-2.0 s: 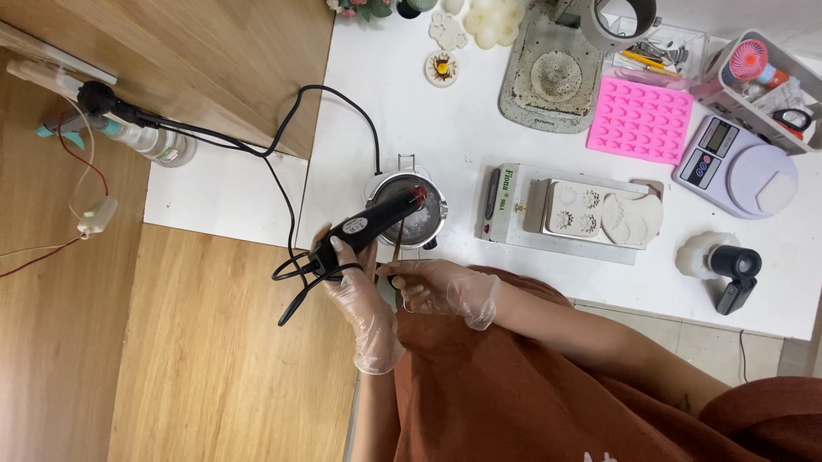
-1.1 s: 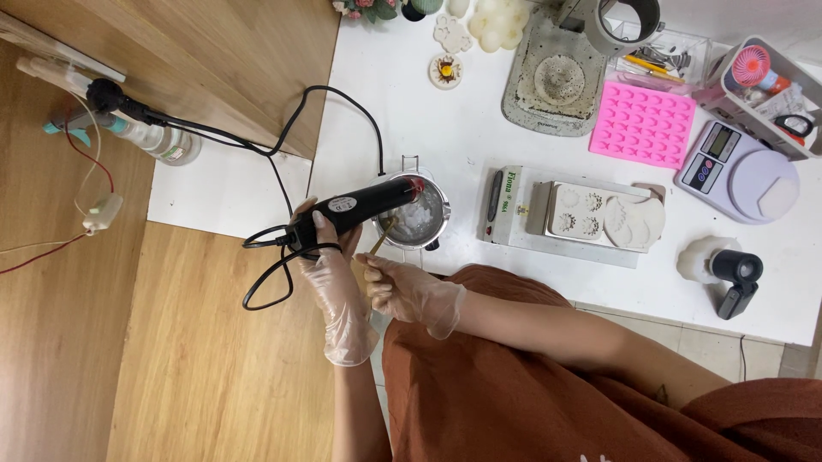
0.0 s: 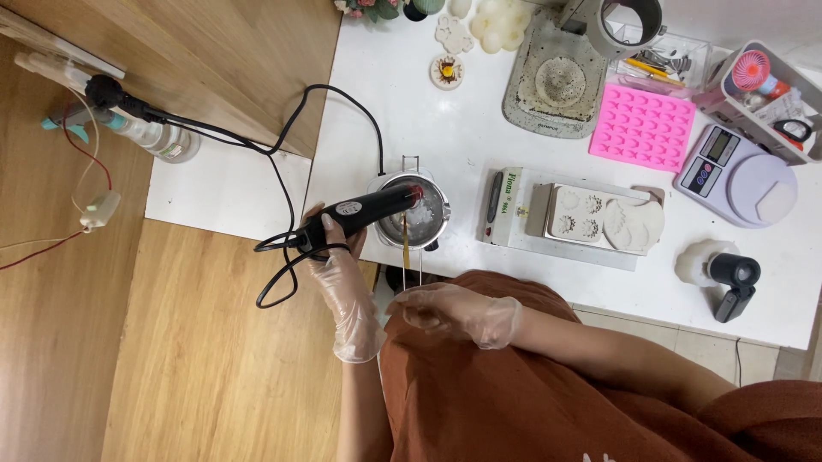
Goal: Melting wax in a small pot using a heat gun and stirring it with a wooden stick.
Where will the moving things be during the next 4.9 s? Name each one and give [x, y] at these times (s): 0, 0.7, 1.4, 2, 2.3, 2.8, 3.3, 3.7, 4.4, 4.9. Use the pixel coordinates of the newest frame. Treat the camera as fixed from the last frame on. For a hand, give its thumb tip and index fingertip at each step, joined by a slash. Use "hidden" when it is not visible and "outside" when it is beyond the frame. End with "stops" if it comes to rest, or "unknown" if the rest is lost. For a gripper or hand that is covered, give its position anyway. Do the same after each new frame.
black heat gun with red nozzle: [358, 213] [349, 220] [338, 246] [358, 236] [357, 234] [365, 224] [363, 223] [364, 224] [338, 232] [344, 203]
thin golden stirring spoon: [406, 240] [407, 231] [399, 179] [371, 198] [376, 196] [396, 184] stops
left hand: [325, 218]/[323, 206] [311, 229]/[312, 216] [289, 260]/[294, 242] [324, 257]/[319, 241] [324, 251]/[319, 236] [334, 241]/[330, 225] [330, 235]/[327, 219] [332, 233]/[330, 218] [316, 228]/[317, 211] [328, 184]/[333, 177]
right hand: [403, 299]/[394, 312] [422, 268]/[404, 260] [406, 157]/[402, 156] [352, 186]/[353, 181] [352, 188]/[355, 180] [383, 146]/[379, 139] [429, 150]/[421, 142] [440, 155]/[432, 151] [476, 168]/[465, 166] [481, 171]/[470, 171]

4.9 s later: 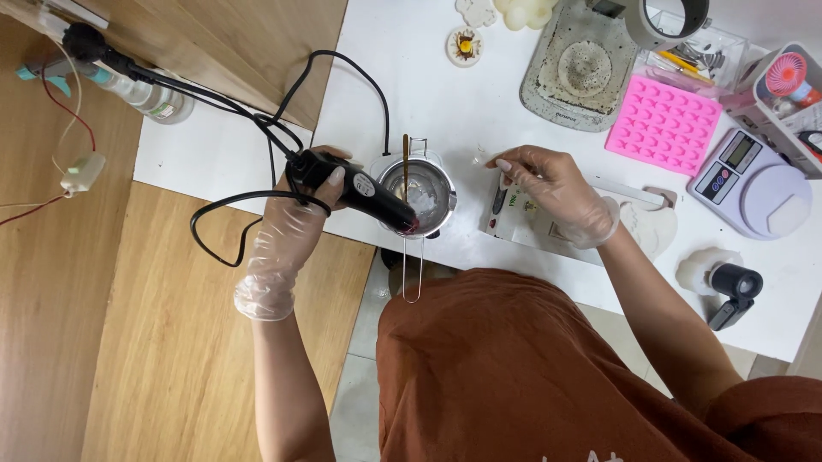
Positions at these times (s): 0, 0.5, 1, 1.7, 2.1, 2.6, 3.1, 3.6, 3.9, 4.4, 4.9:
black heat gun with red nozzle: [356, 191] [361, 186] [366, 185] [359, 187] [361, 190] [359, 190] [361, 195] [363, 196] [357, 207] [424, 343] [518, 266]
left hand: [341, 171]/[346, 162] [346, 157]/[351, 151] [345, 158]/[345, 149] [333, 161]/[337, 154] [334, 165]/[339, 157] [335, 165]/[341, 158] [329, 175]/[337, 169] [326, 180]/[336, 171] [320, 201]/[327, 188] [419, 384]/[391, 355] [517, 361]/[516, 324]
right hand: [504, 167]/[491, 164] [498, 171]/[485, 172] [492, 183]/[481, 183] [484, 193]/[476, 189] [485, 195]/[476, 191] [486, 196]/[478, 194] [495, 195]/[485, 183] [495, 196]/[485, 187] [491, 214]/[474, 220] [435, 327]/[410, 338] [501, 278]/[498, 273]

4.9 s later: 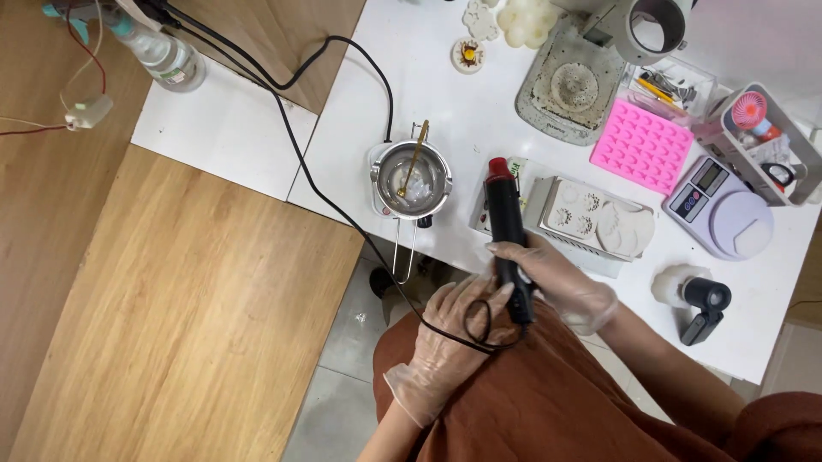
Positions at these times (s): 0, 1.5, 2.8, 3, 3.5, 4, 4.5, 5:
black heat gun with red nozzle: [509, 237] [527, 197] stops
left hand: [504, 327]/[506, 284] [511, 299]/[550, 255] [515, 297]/[555, 249] [514, 298]/[556, 250] [514, 297]/[555, 249] stops
right hand: [492, 246]/[489, 247] [539, 216]/[538, 194] [538, 219]/[533, 187] stops

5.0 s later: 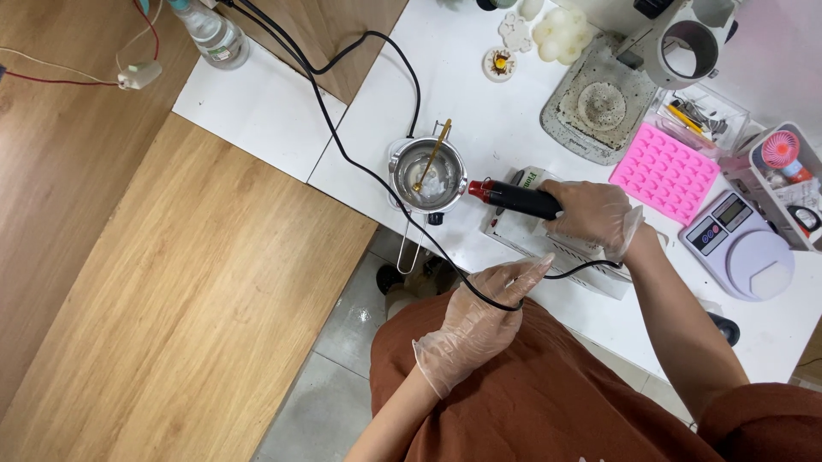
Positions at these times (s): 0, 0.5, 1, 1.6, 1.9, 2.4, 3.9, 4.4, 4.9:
black heat gun with red nozzle: [537, 204] [541, 200] [538, 203] [532, 204] [531, 203] [535, 201] [398, 175] [409, 151] [417, 150]
left hand: [508, 304]/[551, 255] [510, 301]/[551, 256] [510, 300]/[550, 256] [508, 302]/[550, 256] [507, 302]/[547, 257] [502, 303]/[541, 251] [443, 185]/[415, 159] [437, 152]/[412, 135] [446, 152]/[420, 138]
right hand: [544, 227]/[543, 196] [549, 225]/[547, 192] [547, 228]/[546, 197] [543, 228]/[539, 194] [543, 228]/[541, 196] [532, 223]/[545, 204] [517, 239]/[495, 224] [548, 233]/[529, 226] [546, 217]/[528, 212]

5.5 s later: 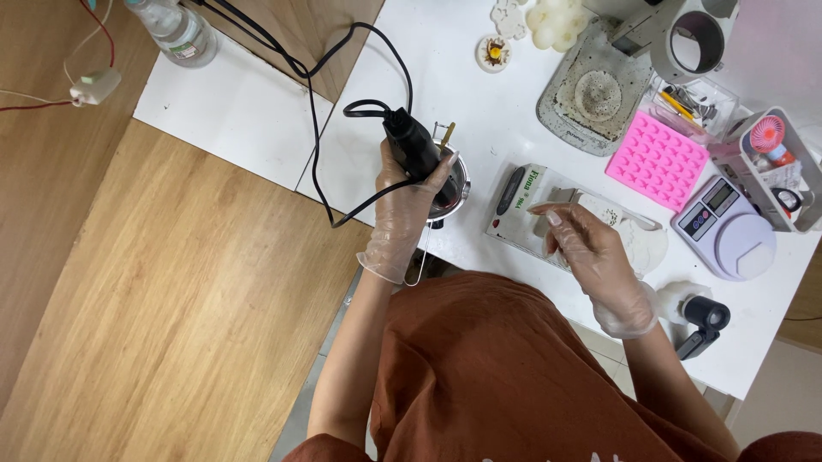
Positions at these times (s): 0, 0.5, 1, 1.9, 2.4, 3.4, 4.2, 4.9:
black heat gun with red nozzle: [417, 151] [417, 147] [413, 143] [325, 187] [367, 207] [434, 247] [268, 261] [261, 251]
thin golden stirring spoon: [444, 140] [444, 140] [444, 140] [444, 140] [444, 140] [444, 140] [444, 140] [423, 171]
left hand: [454, 162]/[420, 138] [456, 156]/[422, 135] [450, 143]/[421, 128] [343, 163]/[325, 158] [402, 189]/[374, 176] [443, 228]/[430, 192] [284, 254]/[287, 241] [299, 282]/[277, 242]
right hand: [551, 222]/[532, 215] [552, 221]/[535, 214] [554, 222]/[535, 216] [508, 229]/[489, 217] [424, 221]/[407, 174] [441, 308]/[437, 273] [461, 138]/[467, 114] [451, 131]/[451, 128]

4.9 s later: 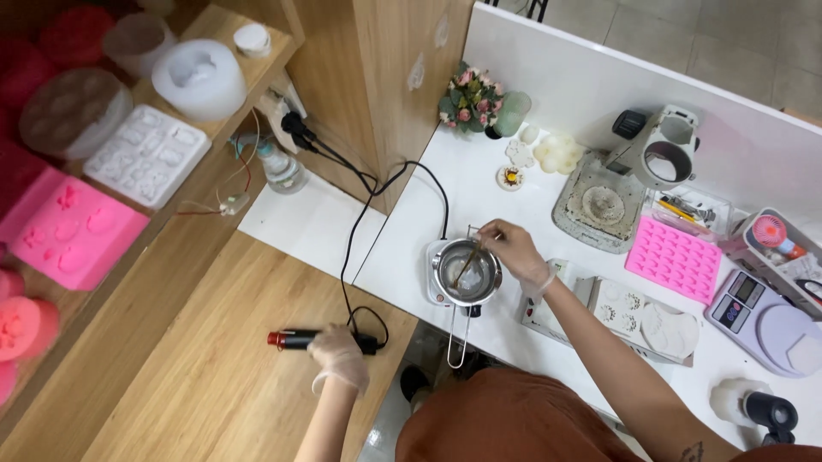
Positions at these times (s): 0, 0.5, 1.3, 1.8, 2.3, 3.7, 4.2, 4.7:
thin golden stirring spoon: [466, 263] [485, 258] [525, 265] [510, 266] [519, 273] [512, 267] [506, 265] [498, 280]
right hand: [483, 237]/[483, 235] [469, 260]/[464, 253] [499, 262]/[488, 266] [486, 251]/[477, 258] [482, 250]/[475, 254] [478, 268]/[474, 264] [474, 260]/[472, 267] [475, 258]/[471, 262]

